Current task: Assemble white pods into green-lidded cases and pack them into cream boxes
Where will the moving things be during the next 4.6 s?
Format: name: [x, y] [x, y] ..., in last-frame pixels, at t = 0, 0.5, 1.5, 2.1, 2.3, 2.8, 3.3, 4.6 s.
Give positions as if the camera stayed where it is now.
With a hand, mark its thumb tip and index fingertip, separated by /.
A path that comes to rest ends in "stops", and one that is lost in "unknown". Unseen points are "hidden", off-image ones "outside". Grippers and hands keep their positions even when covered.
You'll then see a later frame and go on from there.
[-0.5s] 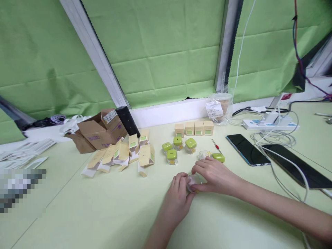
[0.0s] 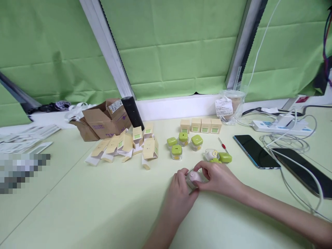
clear plastic case base: [192, 181] [188, 175] [185, 172] stops
white pod with yellow loop: [195, 178] [204, 187] [205, 193] [205, 191] [204, 195] [201, 207] [214, 184] [211, 196]
green case lid: [214, 162] [214, 162] [214, 162] [214, 162] [214, 162] [215, 166] hidden [199, 204]
left hand: [192, 187]/[189, 173] [192, 185]/[186, 164] [191, 150]/[191, 146] [186, 162]/[183, 154] [183, 153]/[180, 143] [216, 170]/[214, 162] unknown
right hand: [198, 181]/[196, 174] [209, 189]/[204, 181] [209, 204]/[209, 194] [210, 198]/[210, 187] [209, 206]/[209, 192] [206, 222]/[205, 200] [218, 190]/[220, 178] [212, 187]/[207, 188]

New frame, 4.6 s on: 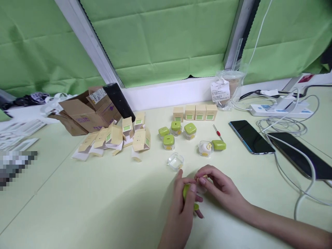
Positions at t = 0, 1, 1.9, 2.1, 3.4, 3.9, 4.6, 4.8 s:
white pod with yellow loop: [202, 185] [196, 177] [196, 177] [196, 177] [196, 177] [195, 196] [195, 204] [195, 211]
green case lid: [189, 196] [198, 199] [204, 210] [210, 219] [169, 197] [181, 192] [184, 200] [183, 208]
left hand: [193, 184]/[194, 181] [189, 199]/[195, 195] [200, 209]/[200, 203] [207, 210]/[206, 203] [164, 200]/[169, 185] [171, 191]/[176, 181] [179, 201]/[185, 189] [175, 200]/[189, 191]
right hand: [202, 179]/[197, 180] [203, 198]/[197, 198] [208, 210]/[202, 203] [219, 220]/[211, 212] [194, 193]/[183, 176] [198, 209]/[188, 189] [189, 225]/[188, 202] [191, 228]/[185, 210]

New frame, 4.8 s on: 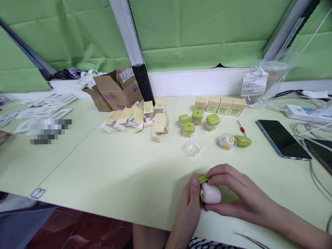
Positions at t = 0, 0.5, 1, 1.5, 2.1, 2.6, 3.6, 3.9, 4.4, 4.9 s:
white pod with yellow loop: [211, 193] [211, 196] [210, 197] [210, 198] [212, 196] [211, 196] [214, 181] [213, 184] [225, 170] [212, 193]
green case lid: [203, 186] [201, 188] [199, 188] [201, 191] [205, 186] [205, 189] [209, 190] [205, 187] [207, 188] [201, 188]
left hand: [194, 178]/[206, 175] [206, 196]/[208, 179] [205, 202]/[208, 181] [206, 201]/[210, 185] [211, 198]/[202, 187] [212, 195]/[203, 185] [204, 184]/[208, 176] [201, 182]/[206, 173] [198, 182]/[205, 174] [207, 196]/[205, 179]
right hand: [209, 204]/[207, 187] [207, 205]/[204, 190] [210, 206]/[202, 189] [211, 203]/[200, 188] [217, 203]/[202, 190] [215, 201]/[203, 189] [212, 188]/[209, 177] [212, 200]/[204, 177] [230, 166]/[215, 162] [209, 200]/[200, 184]

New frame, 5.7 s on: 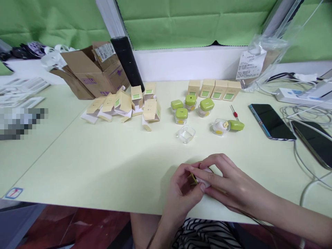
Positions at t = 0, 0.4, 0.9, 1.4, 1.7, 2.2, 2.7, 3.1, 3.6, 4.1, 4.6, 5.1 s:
white pod with yellow loop: [204, 178] [208, 187] [208, 187] [208, 186] [208, 184] [205, 189] [206, 185] [207, 183] [209, 179] [210, 185] hidden hidden
green case lid: [195, 178] [199, 184] [201, 184] [199, 187] [197, 182] [197, 182] [203, 180] [202, 179] [200, 180] [201, 179] [200, 179] [202, 182]
left hand: [207, 185]/[202, 169] [207, 195]/[203, 176] [207, 197]/[201, 180] [209, 202]/[205, 181] [209, 195]/[202, 175] [207, 196]/[202, 181] [217, 193]/[208, 181] [217, 190]/[208, 180] [213, 185]/[203, 174] [214, 192]/[206, 177] [217, 192]/[206, 180] [218, 194]/[206, 180]
right hand: [206, 187]/[189, 171] [207, 191]/[191, 180] [211, 199]/[195, 190] [209, 193]/[194, 185] [210, 193]/[198, 182] [205, 195]/[200, 189] [208, 196]/[202, 189] [208, 195]/[204, 193] [211, 190]/[197, 177] [208, 191]/[204, 190] [211, 197]/[196, 187] [209, 198]/[202, 193]

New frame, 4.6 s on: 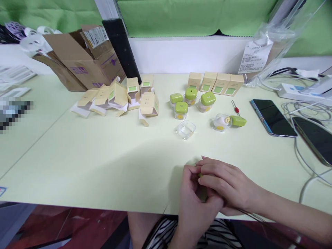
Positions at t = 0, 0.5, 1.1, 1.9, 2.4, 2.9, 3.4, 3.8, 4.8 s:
clear plastic case base: [186, 130] [186, 130] [186, 130] [186, 130] [196, 145] [199, 155] [199, 155] [236, 116] hidden
green case lid: [200, 177] [203, 180] [196, 172] [217, 156] [213, 136] [202, 149] [201, 150] [241, 110] hidden
cream box with green label: [149, 104] [149, 104] [149, 104] [149, 104] [149, 104] [149, 104] [149, 103] [199, 130] [214, 167]
left hand: [218, 190]/[207, 178] [220, 193]/[207, 178] [210, 186]/[197, 167] [226, 178]/[206, 128] [196, 154]/[193, 139] [190, 161]/[191, 136] [154, 108]/[150, 101] [196, 136]/[187, 121] [215, 182]/[212, 142]
right hand: [212, 196]/[197, 186] [210, 197]/[203, 192] [213, 183]/[200, 167] [220, 166]/[202, 145] [213, 145]/[204, 126] [202, 163]/[196, 144] [203, 162]/[195, 143] [242, 115]/[234, 103] [224, 127]/[213, 125]

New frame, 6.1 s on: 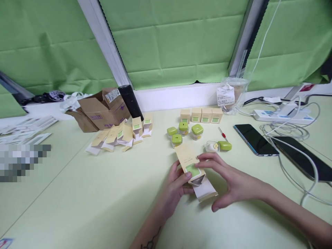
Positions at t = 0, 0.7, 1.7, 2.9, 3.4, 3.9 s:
cream box with green label: [192, 170] [188, 171] [194, 174] [199, 176] [236, 105] [228, 111]
left hand: [192, 173]/[189, 159] [190, 171]/[187, 161] [197, 188]/[187, 168] [198, 190]/[193, 169] unknown
right hand: [212, 203]/[198, 165] [203, 180]/[199, 177] [202, 169]/[193, 162] [202, 190]/[191, 166] [228, 103]/[226, 100] [214, 116]/[211, 109]

